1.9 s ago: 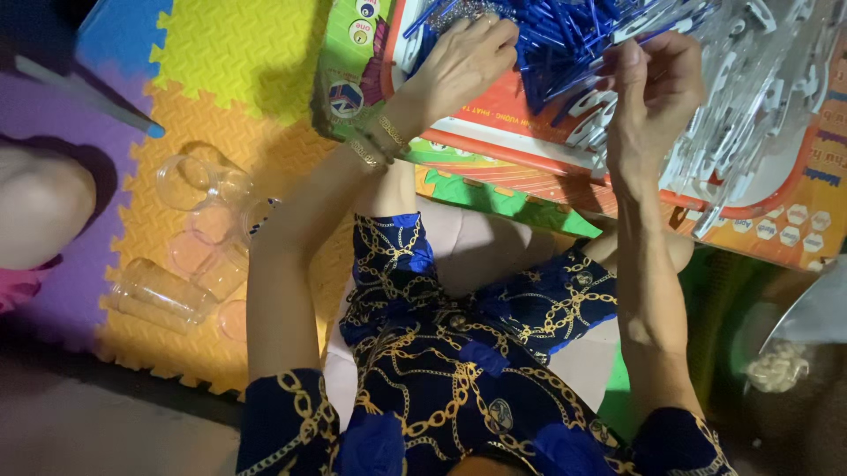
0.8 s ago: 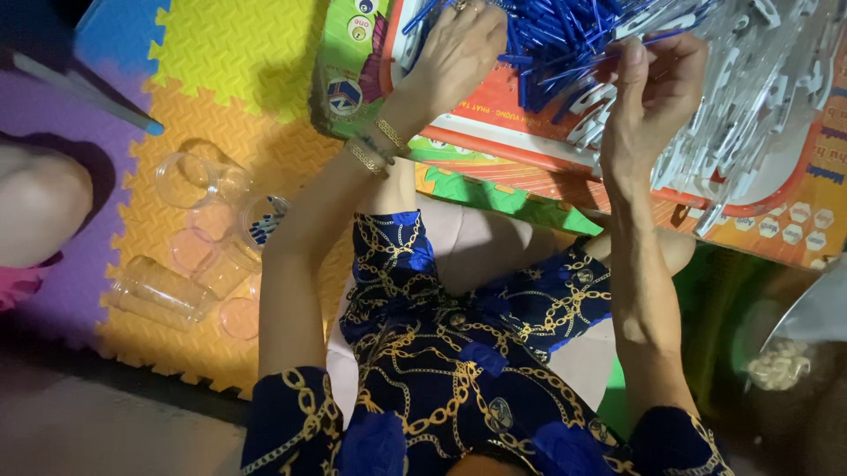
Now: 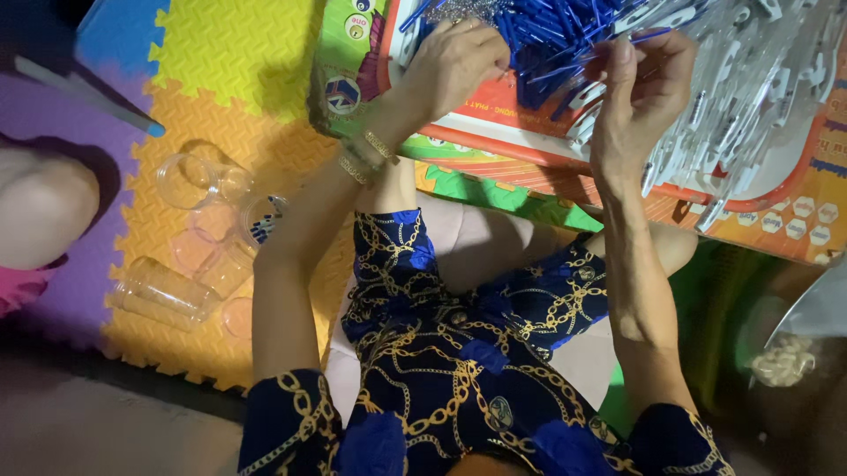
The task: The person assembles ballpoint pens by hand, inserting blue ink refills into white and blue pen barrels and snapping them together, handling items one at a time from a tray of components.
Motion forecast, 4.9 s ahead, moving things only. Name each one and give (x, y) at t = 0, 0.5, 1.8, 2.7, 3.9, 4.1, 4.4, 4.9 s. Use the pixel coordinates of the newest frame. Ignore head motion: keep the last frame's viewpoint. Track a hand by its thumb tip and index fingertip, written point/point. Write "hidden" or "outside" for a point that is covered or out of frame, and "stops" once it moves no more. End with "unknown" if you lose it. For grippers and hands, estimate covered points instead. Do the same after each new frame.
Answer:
thin blue ink refill: (603, 54) (598, 56) (583, 64) (530, 41) (527, 102) hidden hidden hidden
clear pen barrel with white clip: hidden hidden hidden hidden (534, 86) (508, 72) (476, 73) (478, 99)
left hand: (502, 69)/(501, 68) (525, 80)/(529, 77) (535, 94)/(537, 85) (538, 65)/(537, 58) (552, 59)/(561, 37) (522, 46)/(536, 37) (472, 76)/(495, 46) (487, 102)/(499, 74)
right hand: (625, 45)/(633, 44) (627, 44)/(634, 46) (570, 63)/(582, 72) (607, 64)/(611, 66) (538, 72)/(550, 46) (535, 67)/(542, 51) (542, 63)/(535, 55) (549, 68)/(547, 56)

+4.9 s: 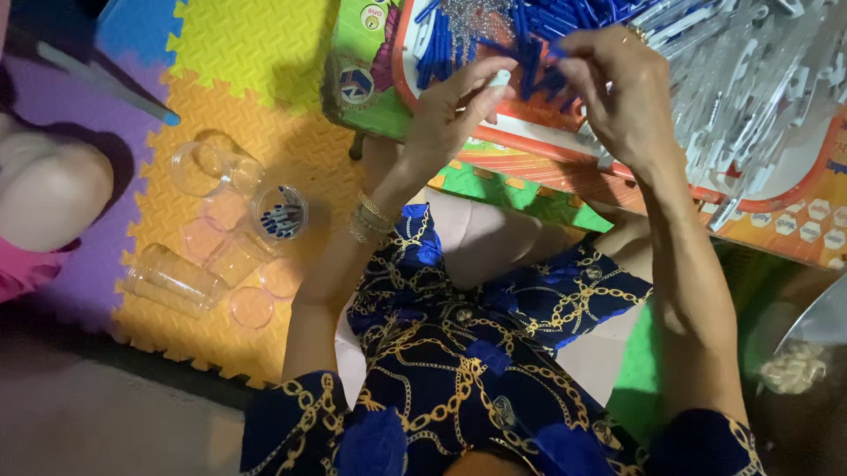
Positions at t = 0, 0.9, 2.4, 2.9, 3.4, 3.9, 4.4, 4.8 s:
clear pen barrel with white clip: (490, 90) (499, 137) (502, 142) (504, 145) (510, 131) (507, 136) stops
blue pen plunger tube: (561, 53) (565, 92) (582, 88) (584, 91) (592, 91) (596, 91) (591, 93) (586, 92)
left hand: (498, 92)/(511, 65) (515, 121)/(534, 104) (522, 116)/(543, 103) (532, 141)/(566, 120) (521, 125)/(545, 99) (520, 126)/(545, 105) (522, 129)/(543, 145) (523, 126)/(547, 121)
right hand: (562, 59)/(560, 48) (583, 77)/(568, 62) (601, 74)/(596, 57) (602, 76)/(601, 57) (612, 72)/(609, 62) (616, 71)/(613, 70) (601, 81)/(599, 67) (589, 81)/(597, 65)

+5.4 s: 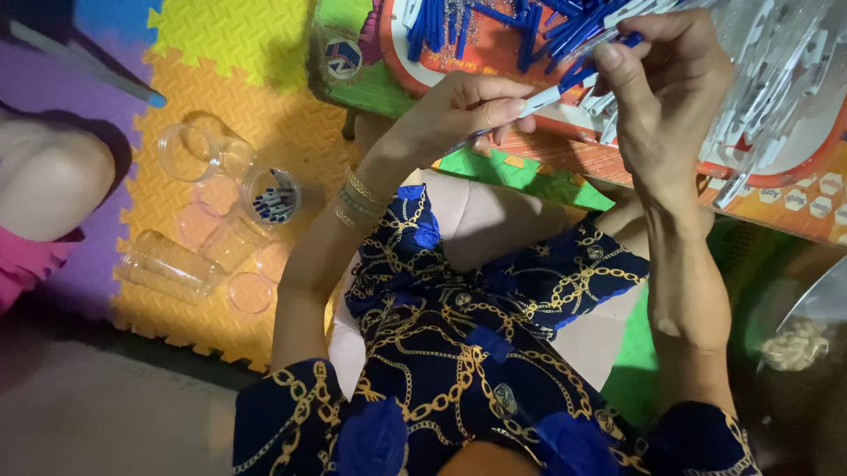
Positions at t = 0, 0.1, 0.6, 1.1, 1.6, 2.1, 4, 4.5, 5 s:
clear pen barrel with white clip: (508, 116) (512, 116) (515, 116) (515, 120) (513, 122) (520, 123) (191, 201) (275, 201) hidden
blue pen plunger tube: (596, 65) (594, 63) (589, 74) (575, 73) (574, 66) hidden (176, 203) hidden hidden
left hand: (520, 108)/(546, 99) (523, 105)/(548, 87) (527, 109)/(554, 89) (532, 103)/(558, 95) (536, 100)/(558, 101) (539, 106)/(565, 100) (197, 195)/(181, 188) (277, 198)/(269, 195) (311, 141)/(320, 131)
right hand: (604, 46)/(627, 33) (595, 50)/(622, 36) (623, 43)/(630, 58) (593, 52)/(623, 50) (597, 54)/(592, 64) (580, 69)/(589, 75) (597, 18)/(601, 28) unknown

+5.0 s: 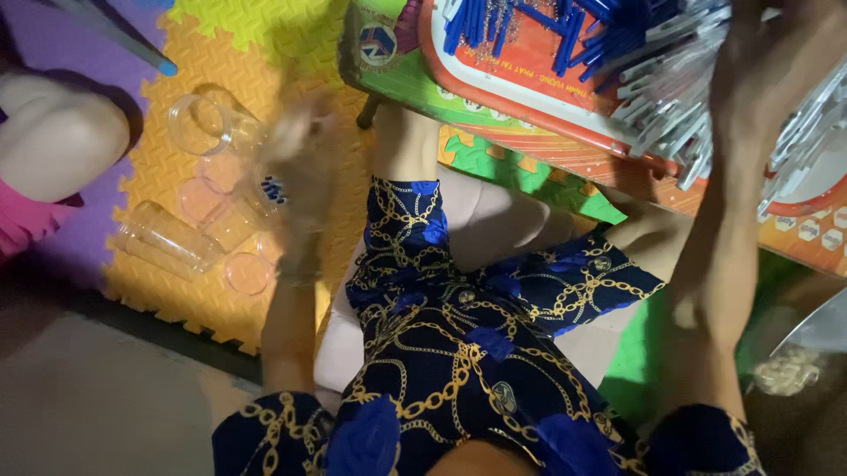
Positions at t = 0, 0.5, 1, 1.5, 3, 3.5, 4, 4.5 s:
thin blue ink refill: hidden (422, 115) (457, 140) (469, 90) (537, 91) (540, 93) (544, 102) (525, 131)
small metal spring: hidden hidden hidden (594, 51) (618, 83) (604, 103) (589, 119) (573, 121)
left hand: (335, 123)/(345, 113) (430, 112)/(442, 105) (470, 144)/(480, 134) (474, 98)/(474, 82) (502, 82)/(549, 72) (500, 74)/(556, 74) (526, 77)/(563, 87) (522, 125)/(512, 136)

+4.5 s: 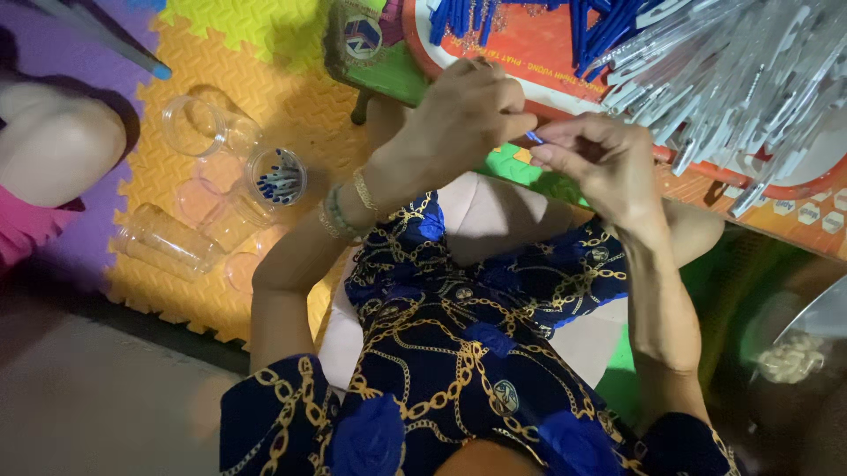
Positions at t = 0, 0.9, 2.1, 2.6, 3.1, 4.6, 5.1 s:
thin blue ink refill: (516, 122) (515, 58) (473, 38) (476, 35) (475, 27) (485, 21) (499, 17)
clear pen barrel with white clip: hidden hidden hidden hidden hidden (676, 193) (524, 247)
small metal spring: (563, 109) (539, 113) hidden (509, 93) (510, 88) (521, 77) (536, 70)
left hand: (513, 116)/(503, 127) (543, 95)/(536, 112) (499, 67)/(507, 63) (497, 67)/(509, 53) (497, 60)/(509, 47) (508, 43)/(509, 48) (521, 38)/(525, 44)
right hand: (536, 155)/(541, 135) (535, 124)/(546, 113) (628, 52)/(623, 46) (637, 58)/(618, 57) (652, 72)/(643, 58) (686, 20)/outside (675, 8)/(691, 12)

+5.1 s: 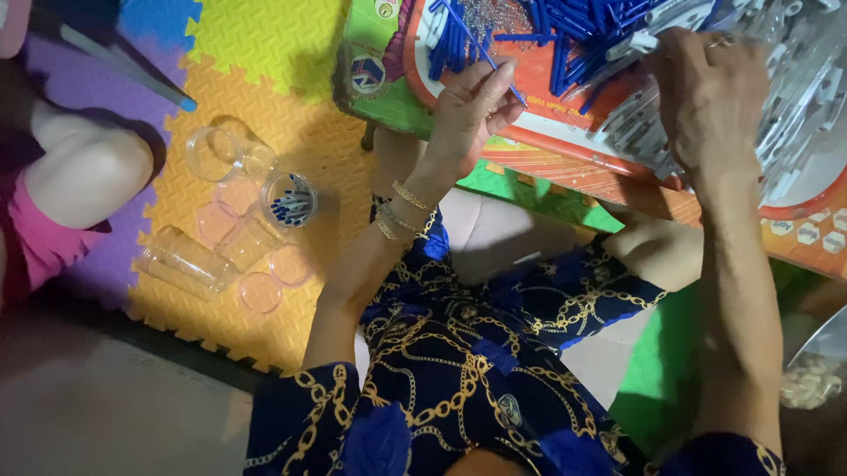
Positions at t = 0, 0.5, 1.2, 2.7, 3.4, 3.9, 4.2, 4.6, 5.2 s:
thin blue ink refill: (486, 56) (491, 56) (497, 63) (516, 114) (659, 102) (641, 119) (615, 114) (614, 118) (595, 116)
clear pen barrel with white clip: (651, 45) (570, 109) (556, 127) (572, 180) (522, 152) (529, 164) (514, 165) (525, 169) (529, 160)
left hand: (507, 73)/(512, 78) (512, 68)/(516, 66) (523, 95)/(532, 79) (528, 115)/(549, 102) (536, 159)/(563, 127) (542, 163)/(564, 143) (538, 173)/(557, 139) (535, 175)/(558, 140) (539, 165)/(559, 128)
right hand: (652, 42)/(667, 46) (564, 113)/(567, 92) (539, 126)/(535, 111) (558, 163)/(573, 168) (683, 67)/(674, 73) (650, 88)/(645, 98) (623, 104)/(600, 105) (600, 100)/(644, 81) (566, 116)/(614, 70)

